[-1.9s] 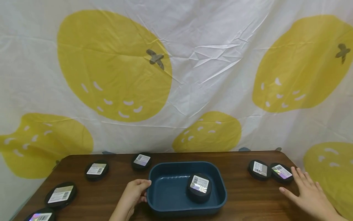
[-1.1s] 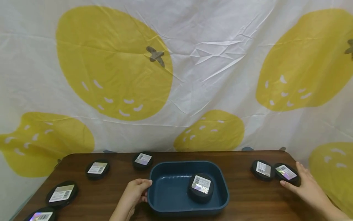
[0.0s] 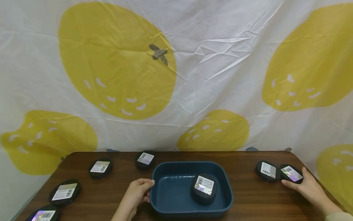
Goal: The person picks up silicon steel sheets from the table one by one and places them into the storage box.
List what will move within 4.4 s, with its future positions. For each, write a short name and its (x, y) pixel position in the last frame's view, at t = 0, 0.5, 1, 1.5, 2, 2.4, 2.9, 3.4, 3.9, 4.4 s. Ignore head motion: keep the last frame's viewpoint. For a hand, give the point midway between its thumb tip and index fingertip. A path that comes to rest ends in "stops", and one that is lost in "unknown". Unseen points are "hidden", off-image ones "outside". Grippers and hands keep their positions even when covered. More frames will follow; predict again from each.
black round disc with barcode label: (291, 174) (290, 174) (291, 174) (293, 178) (295, 180) (293, 179) (290, 179) (287, 178) (281, 177) (270, 174)
right hand: (283, 167) (281, 169) (282, 168) (283, 172) (284, 173) (282, 173) (278, 173) (276, 172) (270, 171) (259, 169)

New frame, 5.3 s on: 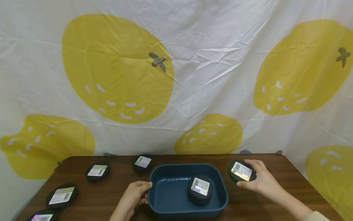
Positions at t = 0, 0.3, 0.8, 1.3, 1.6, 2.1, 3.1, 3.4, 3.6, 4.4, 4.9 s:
black round disc with barcode label: (242, 172) (236, 170) (225, 168) (211, 172) (206, 176) (201, 181) stops
right hand: (233, 167) (227, 164) (217, 163) (205, 166) (201, 171) (196, 176) (196, 179) (196, 178) (196, 178) (204, 175) (213, 175)

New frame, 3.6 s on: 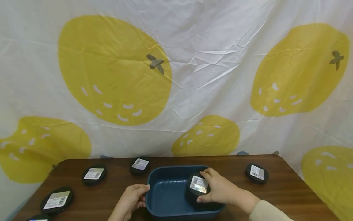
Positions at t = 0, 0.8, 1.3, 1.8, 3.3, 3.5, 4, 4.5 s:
right hand: (194, 180) (202, 177) (211, 177) (222, 180) (251, 176) (252, 174) (250, 167) (250, 165)

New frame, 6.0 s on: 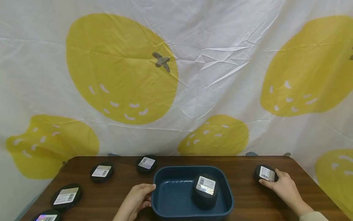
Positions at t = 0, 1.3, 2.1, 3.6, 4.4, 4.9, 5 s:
black round disc with barcode label: (266, 174) (258, 171) (247, 168) (213, 171) (207, 180) stops
right hand: (259, 170) (250, 166) (238, 164) (206, 167) (202, 175) stops

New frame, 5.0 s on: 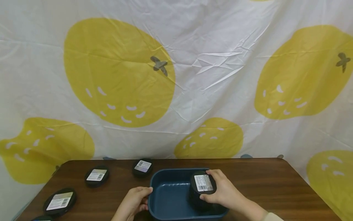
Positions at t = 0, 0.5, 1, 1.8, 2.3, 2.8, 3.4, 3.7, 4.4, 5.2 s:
left hand: (153, 185) (153, 185) (153, 185) (153, 184) (153, 185) (152, 185) (150, 185) (148, 185) (149, 181) (119, 185)
right hand: (198, 178) (198, 179) (206, 178) (217, 184) (218, 186) stops

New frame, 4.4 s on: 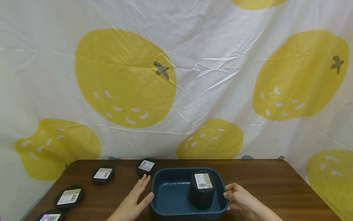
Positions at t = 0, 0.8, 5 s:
left hand: (151, 179) (124, 181) unknown

